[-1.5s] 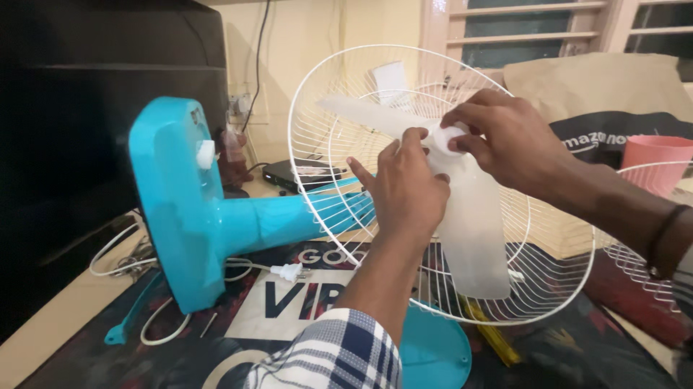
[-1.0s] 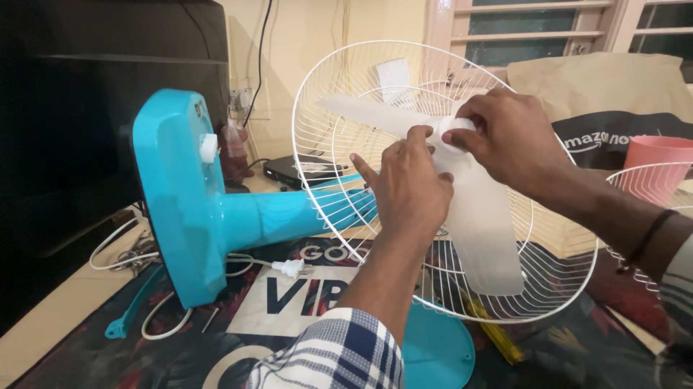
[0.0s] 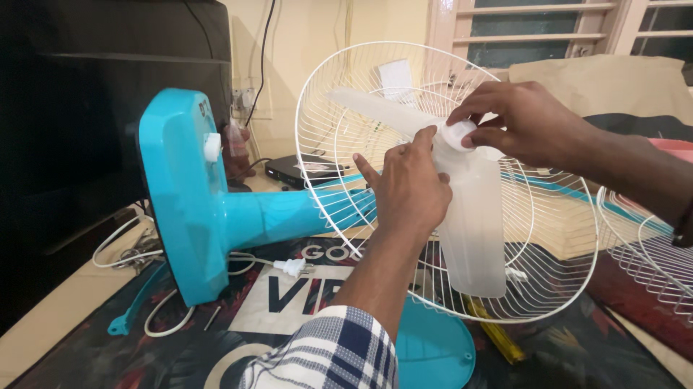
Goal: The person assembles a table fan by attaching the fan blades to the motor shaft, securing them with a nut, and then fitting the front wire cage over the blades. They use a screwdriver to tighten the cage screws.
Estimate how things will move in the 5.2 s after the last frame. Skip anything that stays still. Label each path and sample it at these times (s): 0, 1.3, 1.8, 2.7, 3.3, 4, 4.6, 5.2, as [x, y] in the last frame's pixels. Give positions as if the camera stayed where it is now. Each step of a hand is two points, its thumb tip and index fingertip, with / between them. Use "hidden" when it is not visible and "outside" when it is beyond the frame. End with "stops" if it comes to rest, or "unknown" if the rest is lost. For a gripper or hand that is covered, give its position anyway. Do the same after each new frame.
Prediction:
left hand: [442, 181]/[430, 131] [440, 181]/[430, 128] [440, 182]/[428, 131] [434, 181]/[397, 117] stops
right hand: [471, 143]/[453, 120] [461, 114]/[475, 102] [470, 143]/[444, 126] [471, 142]/[446, 124] [457, 132]/[467, 123] [458, 124]/[476, 128] [475, 113]/[475, 102] [471, 145]/[448, 124]

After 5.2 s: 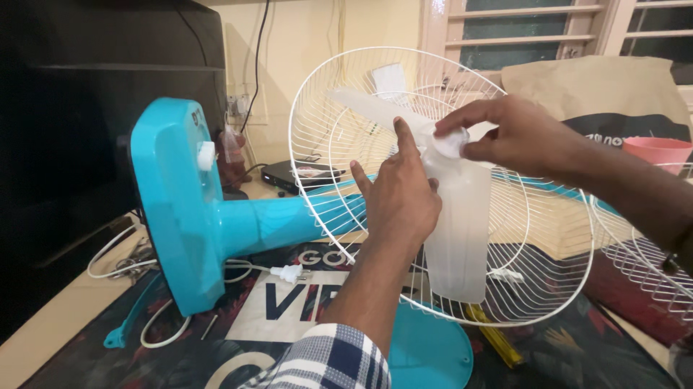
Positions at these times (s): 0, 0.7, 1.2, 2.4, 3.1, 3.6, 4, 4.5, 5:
right hand: [467, 150]/[443, 129] [469, 151]/[441, 139] [452, 126]/[472, 135] [472, 154]/[445, 137] [452, 148]/[453, 129] [468, 114]/[478, 124] [447, 145]/[463, 133] [450, 125]/[474, 125] [436, 137]/[467, 132]

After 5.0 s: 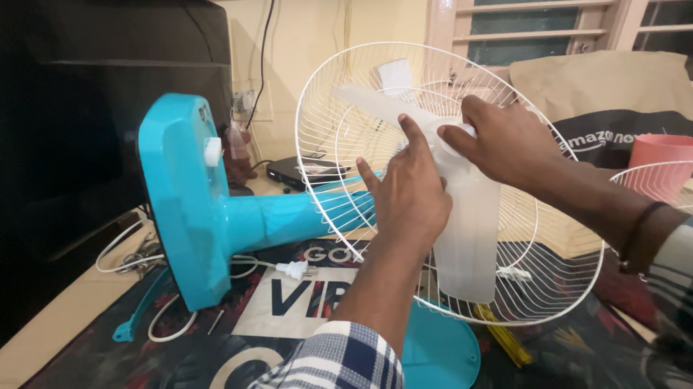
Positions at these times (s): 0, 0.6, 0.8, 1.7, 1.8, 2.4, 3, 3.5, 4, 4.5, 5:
left hand: [438, 186]/[397, 118] [439, 189]/[394, 121] [438, 189]/[394, 121] [438, 189]/[386, 120] [441, 164]/[366, 113] [440, 133]/[414, 138] [440, 147]/[400, 122] [435, 151]/[392, 116] [442, 155]/[394, 114] stops
right hand: [441, 133]/[473, 129] [452, 132]/[482, 129] [446, 130]/[481, 156] [447, 143]/[482, 149] [444, 141]/[482, 152] [446, 133]/[488, 158] [452, 146]/[487, 147] [440, 128]/[484, 149] [447, 137]/[496, 155] [450, 137]/[489, 152] [450, 134]/[488, 153]

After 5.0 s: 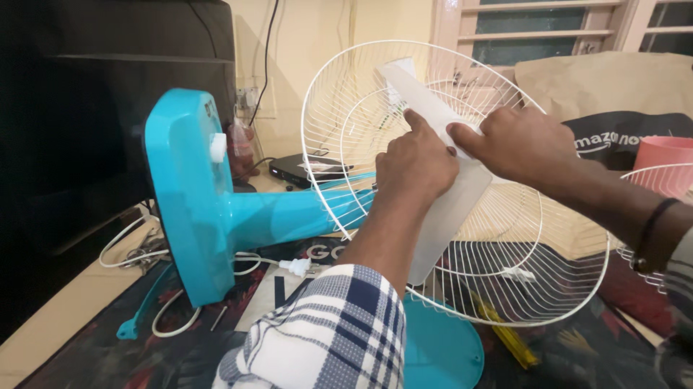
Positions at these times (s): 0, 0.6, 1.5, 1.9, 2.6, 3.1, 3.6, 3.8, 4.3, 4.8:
right hand: [455, 130]/[492, 149] [458, 141]/[490, 147] [453, 132]/[505, 160] [456, 141]/[495, 156] [456, 143]/[500, 155] [449, 132]/[495, 158] [455, 137]/[501, 158] [457, 137]/[500, 159] [491, 188]/[523, 193] [511, 236]/[524, 249]

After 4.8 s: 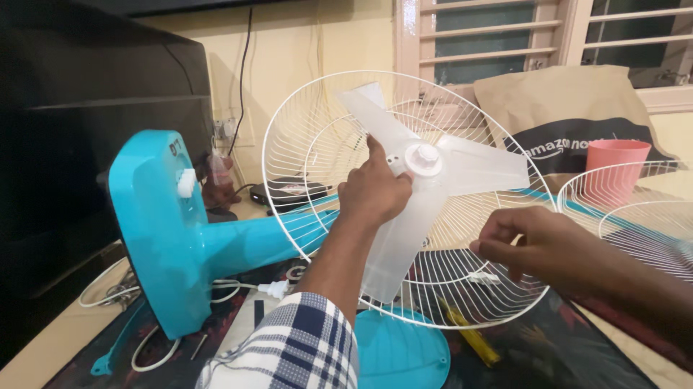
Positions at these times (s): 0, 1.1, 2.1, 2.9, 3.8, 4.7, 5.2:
translucent three-blade fan rotor: [424, 178] [405, 176] stops
left hand: [410, 179]/[363, 136] [319, 283]/[315, 238] [234, 338]/[240, 295] [326, 290]/[303, 273] [379, 269]/[362, 254] [354, 255]/[320, 243] [358, 241]/[334, 234]
right hand: [468, 248]/[483, 258] [473, 300]/[481, 302] [443, 307]/[445, 303] [450, 329]/[454, 319] [450, 353]/[433, 286] [455, 308]/[449, 281] [533, 306]/[534, 298]

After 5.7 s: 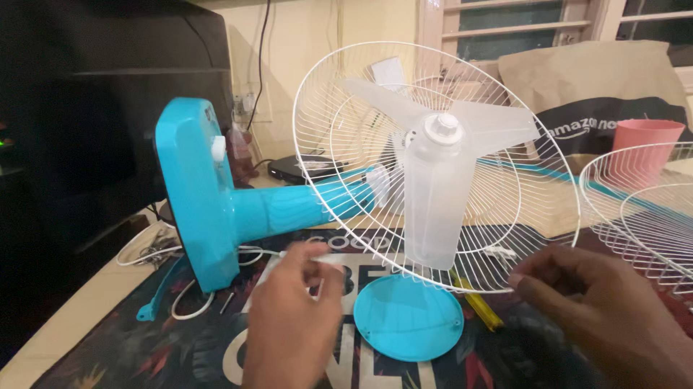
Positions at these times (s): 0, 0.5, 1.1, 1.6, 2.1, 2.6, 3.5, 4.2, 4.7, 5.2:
teal table fan with rear wire cage: [302, 206] [302, 206] [302, 206] [303, 204] [311, 185] [315, 177] [318, 183] stops
round teal plastic disc: [408, 317] [408, 317] [362, 282] [328, 235] [341, 215] [349, 210] [380, 302] [403, 290] [390, 281] [390, 281]
left hand: [339, 266]/[321, 248] [380, 290]/[357, 264] [356, 272]/[321, 257] [316, 219]/[295, 216] [328, 201]/[324, 195] [334, 203]/[338, 206] [353, 291]/[332, 266] [379, 282]/[366, 255] [444, 268]/[431, 257] [606, 243]/[578, 218]
right hand: [519, 285]/[527, 289] [504, 329]/[521, 317] [512, 305]/[531, 270] [450, 287]/[437, 245] [440, 254]/[423, 215] [444, 242]/[426, 206] [492, 308]/[497, 288] [525, 287]/[529, 267] [625, 287]/[643, 234] outside

